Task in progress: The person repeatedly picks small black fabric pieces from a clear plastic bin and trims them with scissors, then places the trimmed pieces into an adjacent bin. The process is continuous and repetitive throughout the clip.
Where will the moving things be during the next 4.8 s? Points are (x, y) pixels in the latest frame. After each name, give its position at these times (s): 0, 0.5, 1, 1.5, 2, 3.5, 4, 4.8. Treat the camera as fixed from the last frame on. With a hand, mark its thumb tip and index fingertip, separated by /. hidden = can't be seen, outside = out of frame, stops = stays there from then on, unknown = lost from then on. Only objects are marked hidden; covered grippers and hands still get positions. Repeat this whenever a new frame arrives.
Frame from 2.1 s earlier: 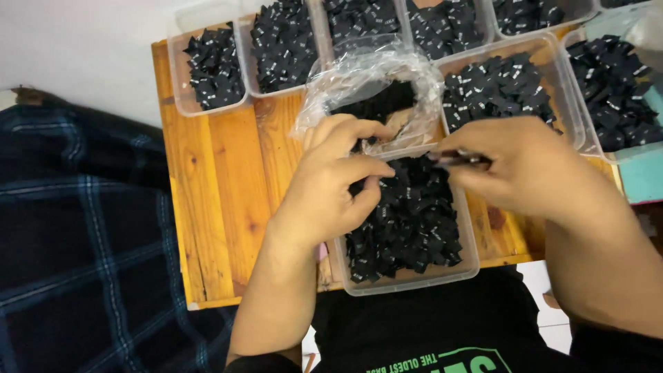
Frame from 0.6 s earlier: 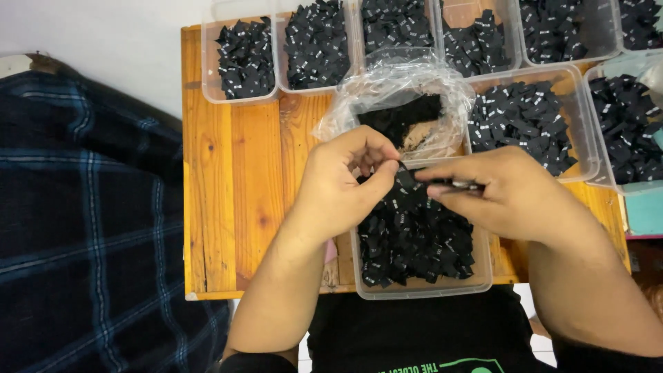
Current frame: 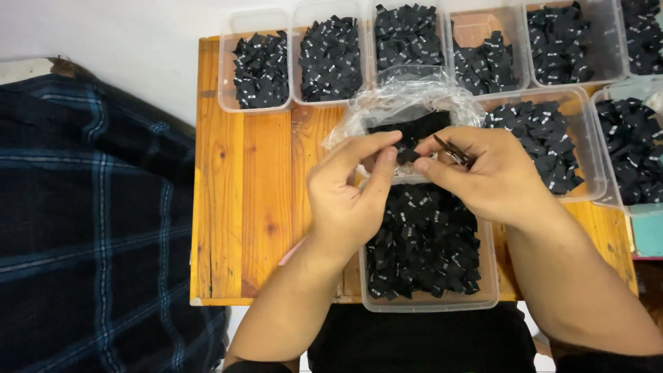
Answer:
small metal thread snips: (454, 152) (460, 158) (468, 149) (463, 147) (437, 158) (441, 170) stops
small black fabric label: (406, 154) (421, 163) (420, 153) (416, 152) (405, 150) (400, 158) (400, 158) (404, 154)
left hand: (389, 151)/(396, 138) (417, 162)/(423, 155) (416, 163)/(411, 152) (411, 160)/(411, 149) (393, 153)/(399, 150) (402, 161)/(405, 157) (403, 162)/(406, 157) (400, 157)/(405, 150)
right hand: (419, 163)/(420, 157) (427, 167)/(425, 162) (430, 158)/(425, 153) (428, 150)/(425, 153) (431, 167)/(426, 147) (428, 175)/(435, 157) (427, 176)/(434, 159) (426, 169)/(428, 156)

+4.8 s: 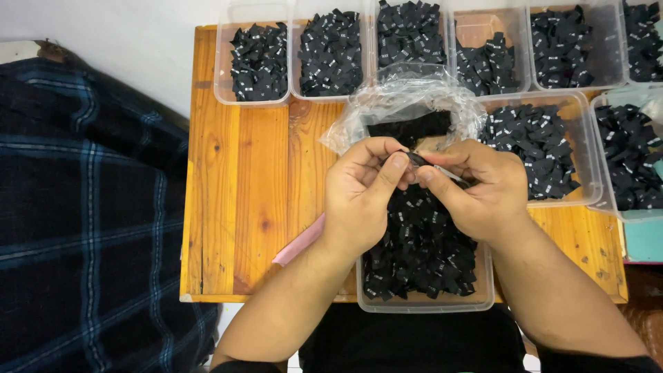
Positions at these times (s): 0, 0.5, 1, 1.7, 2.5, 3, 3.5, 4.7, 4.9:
small metal thread snips: (439, 170) (442, 167) (443, 170) (441, 173) (446, 168) (453, 158) (457, 161) (463, 154) (466, 156)
small black fabric label: (405, 154) (408, 154) (411, 158) (412, 162) (410, 160) (406, 152) (393, 142) (403, 158) (405, 158)
left hand: (401, 157)/(406, 150) (404, 157)/(406, 149) (410, 162)/(412, 155) (409, 167)/(410, 163) (409, 163)/(409, 154) (396, 151)/(398, 142) (387, 149)/(379, 134) (398, 157)/(402, 144) (394, 153)/(390, 142)
right hand: (426, 170)/(428, 157) (431, 172)/(436, 156) (434, 172)/(436, 157) (434, 175)/(437, 161) (435, 167)/(437, 156) (437, 161)/(437, 136) (438, 160)/(435, 127) (430, 155)/(434, 158) (424, 158)/(426, 151)

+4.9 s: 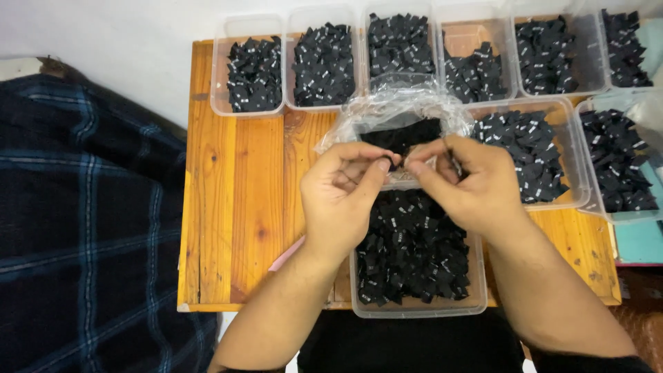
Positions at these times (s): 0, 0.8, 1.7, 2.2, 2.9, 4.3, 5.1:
small metal thread snips: (454, 163) (450, 165) (434, 170) (434, 180) (432, 181) (434, 181) (446, 167)
small black fabric label: (395, 165) (407, 172) (393, 161) (390, 166) (395, 170) (403, 177) (403, 169)
left hand: (384, 161)/(380, 150) (402, 174)/(407, 159) (386, 162)/(386, 151) (388, 167)/(393, 164) (390, 169)/(396, 166) (399, 178)/(401, 178) (399, 178)/(403, 162)
right hand: (414, 165)/(416, 158) (415, 177)/(414, 172) (421, 171)/(417, 150) (420, 182)/(421, 162) (419, 184)/(420, 170) (417, 188)/(424, 171) (423, 174)/(424, 143)

